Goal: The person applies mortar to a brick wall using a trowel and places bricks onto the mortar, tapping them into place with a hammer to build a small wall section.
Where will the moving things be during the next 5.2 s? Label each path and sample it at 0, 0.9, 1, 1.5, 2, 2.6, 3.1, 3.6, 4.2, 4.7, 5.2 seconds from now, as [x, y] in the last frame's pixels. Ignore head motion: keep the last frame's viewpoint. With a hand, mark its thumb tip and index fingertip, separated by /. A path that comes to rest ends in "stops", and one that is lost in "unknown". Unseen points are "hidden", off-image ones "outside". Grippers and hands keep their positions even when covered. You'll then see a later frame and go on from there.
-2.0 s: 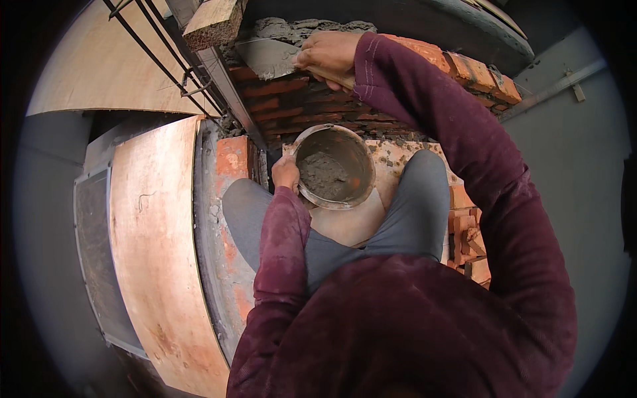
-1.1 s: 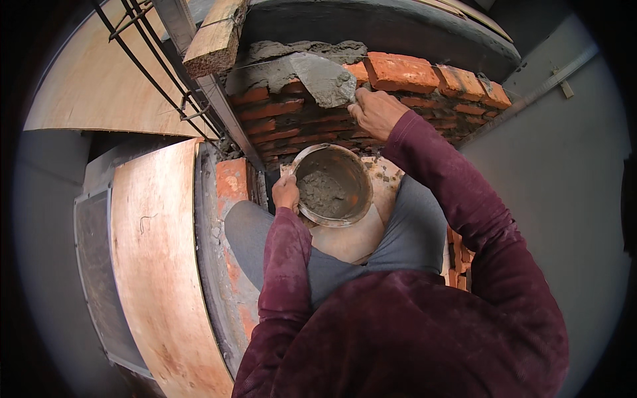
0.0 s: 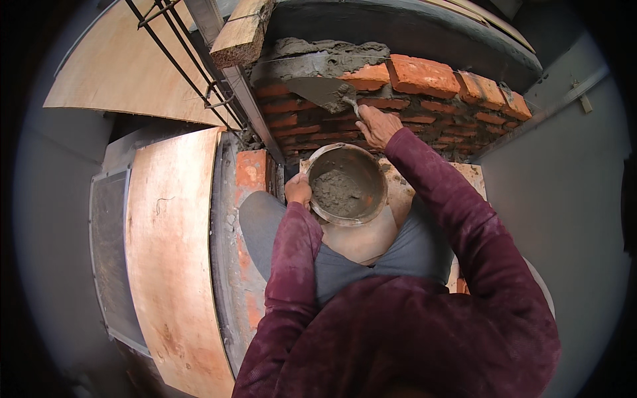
metal trowel with wooden handle: [333, 96] [314, 114] [315, 113] [394, 116] [349, 174] [358, 202] [350, 210] [417, 91] [437, 58] [347, 99] [376, 101]
round mortar bucket: [344, 184] [342, 191] [342, 190] [350, 188] [346, 192] [349, 198] [346, 195] [337, 186] stops
left hand: [305, 175]/[308, 172] [304, 177]/[308, 175] [305, 177]/[309, 175] [310, 177]/[309, 174] [311, 178]/[312, 171] [316, 186]/[315, 177] [311, 183]/[311, 176] [296, 181]/[300, 176] [299, 178]/[300, 173] [306, 174]/[305, 170] [303, 172]/[303, 169]
right hand: [361, 125]/[365, 117] [332, 144]/[340, 138] [331, 142]/[340, 137] [417, 144]/[424, 138] [366, 191]/[367, 184] [376, 217]/[376, 212] [373, 228]/[363, 213] [456, 120]/[451, 116] [466, 97]/[476, 101] [356, 120]/[352, 130] [389, 135]/[401, 134]

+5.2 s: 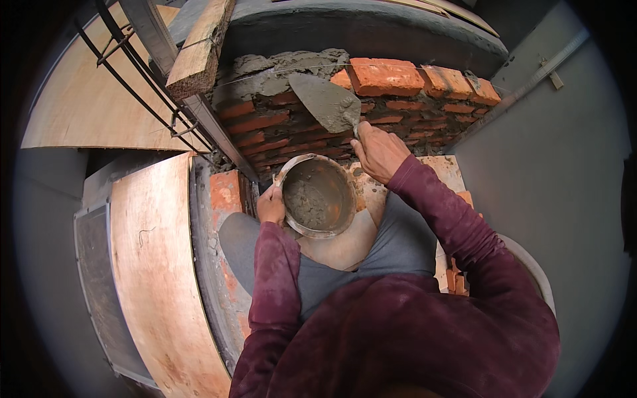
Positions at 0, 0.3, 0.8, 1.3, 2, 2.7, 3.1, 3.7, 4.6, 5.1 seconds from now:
metal trowel with wooden handle: [338, 109] [370, 107] [306, 109] [338, 122] [380, 108] [350, 109] [336, 119] [313, 106] [350, 107] [305, 43]
right hand: [356, 141]/[368, 139] [381, 129]/[390, 130] [325, 111]/[317, 128] [361, 133]/[352, 148] [405, 116]/[386, 127] [363, 124]/[355, 132] [353, 142]/[357, 149] [330, 134]/[343, 129] [368, 131]/[378, 128] [342, 42]/[358, 40]

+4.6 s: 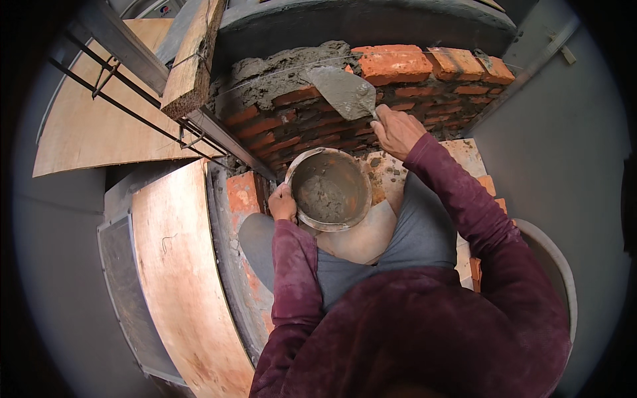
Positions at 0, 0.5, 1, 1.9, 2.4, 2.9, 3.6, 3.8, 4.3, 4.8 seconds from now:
metal trowel with wooden handle: [355, 99] [294, 42] [319, 40] [365, 153] [346, 186] [353, 199] [345, 207] [356, 196] [404, 14] [394, 30]
round mortar bucket: [328, 189] [331, 192] [333, 191] [341, 189] [339, 193] [349, 191] [339, 191] [329, 188] [330, 188] [332, 184]
left hand: [285, 184]/[288, 182] [289, 184]/[290, 180] [293, 182]/[292, 178] [294, 181]/[298, 175] [302, 184]/[302, 177] [315, 190]/[313, 182] [301, 189]/[302, 183] [285, 192]/[290, 185] [288, 188]/[289, 183] [290, 184]/[292, 178]
right hand: [376, 123]/[387, 119] [333, 35]/[350, 30] [373, 14]/[388, 10] [394, 154]/[393, 145] [369, 200]/[367, 192] [377, 216]/[373, 212] [375, 217]/[365, 213] [392, 204]/[381, 202] [446, 40]/[440, 27] [432, 41]/[427, 35]

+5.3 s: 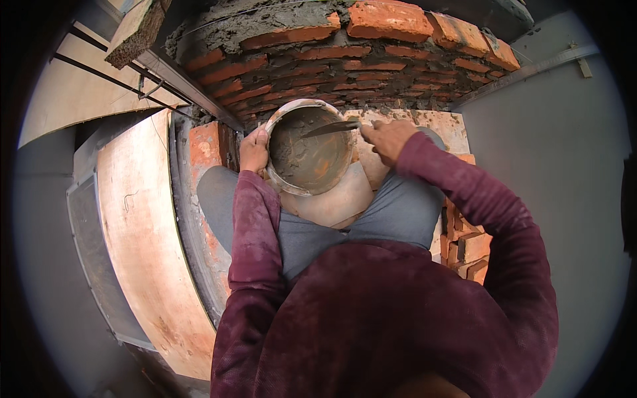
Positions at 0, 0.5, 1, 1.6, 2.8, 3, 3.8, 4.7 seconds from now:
metal trowel with wooden handle: [341, 126] [316, 135] [316, 116] [333, 159] [421, 33] outside [392, 35] [393, 19]
round mortar bucket: [309, 147] [304, 144] [316, 144] [324, 156] [316, 139] [316, 139] [319, 138] [324, 135]
left hand: [263, 130]/[268, 125] [262, 128]/[266, 121] [279, 128]/[279, 120] [291, 140]/[291, 129] [267, 143]/[272, 134] [270, 139]/[274, 133] [275, 136]/[276, 131] [284, 128]/[285, 124]
right hand: [381, 143]/[372, 132] [333, 149]/[334, 145] [343, 138]/[341, 127] [354, 179]/[354, 171] [477, 94]/[449, 74] [462, 27]/[449, 8] [412, 53]/[416, 67] [420, 46]/[413, 37]

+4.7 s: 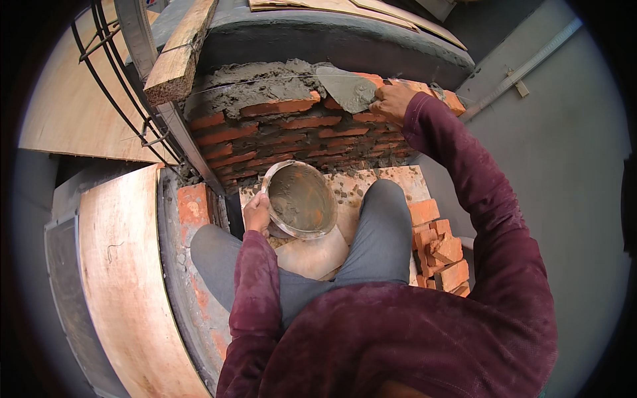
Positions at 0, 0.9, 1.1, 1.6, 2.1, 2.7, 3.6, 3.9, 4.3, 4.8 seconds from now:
metal trowel with wooden handle: [356, 94] [341, 159] [309, 186] [274, 198] [278, 217] [294, 206] [286, 233] [314, 190] [350, 59] [336, 131]
round mortar bucket: [300, 200] [281, 203] [283, 210] [283, 212] [286, 211] [296, 209] [296, 208] [292, 186] [292, 189] [282, 192]
left hand: [265, 195]/[264, 192] [244, 201]/[245, 194] [242, 196]/[243, 189] [240, 196]/[241, 189] [247, 196]/[248, 188] [272, 200]/[270, 189] [261, 211]/[257, 201] [241, 206]/[243, 196] [247, 202]/[248, 194] [246, 206]/[246, 197]
right hand: [378, 114]/[372, 107] [357, 187]/[359, 180] [344, 206]/[339, 195] [303, 217]/[299, 207] [306, 228]/[301, 220] [319, 230]/[317, 221] [321, 244]/[307, 242] [368, 208]/[346, 202] [390, 98]/[382, 81] [366, 146]/[359, 158]

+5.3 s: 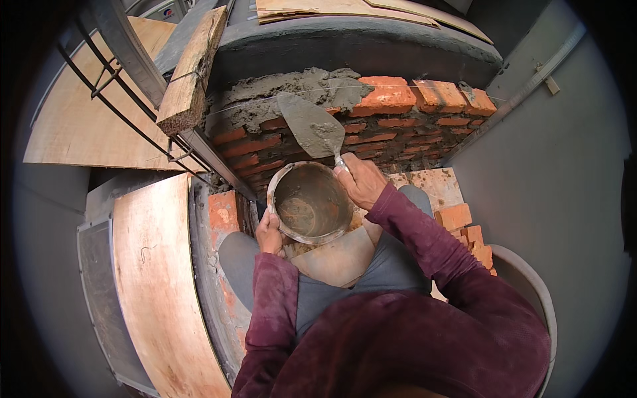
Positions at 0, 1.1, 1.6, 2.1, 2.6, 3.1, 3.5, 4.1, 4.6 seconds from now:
metal trowel with wooden handle: [321, 134] [325, 211] [330, 218] stops
round mortar bucket: [311, 202] [335, 209] [319, 206] stops
red clay brick: hidden [496, 313] [484, 316] [480, 318] [404, 101] [249, 86] [229, 111] [193, 133] [177, 139]
left hand: [273, 214]/[274, 205] [272, 206]/[277, 199] [254, 200]/[256, 208] [257, 207]/[256, 205] [267, 187]/[260, 185] [262, 185]/[252, 183] [265, 182]/[255, 179] [276, 183]/[260, 175] [280, 182]/[266, 172]
right hand: [338, 167]/[346, 168] [348, 239]/[347, 238] [502, 302]/[507, 303] [473, 327]/[495, 308] [427, 138]/[432, 55] [304, 84]/[267, 33] [267, 97]/[238, 56] [251, 104]/[231, 73] [254, 105]/[233, 74]

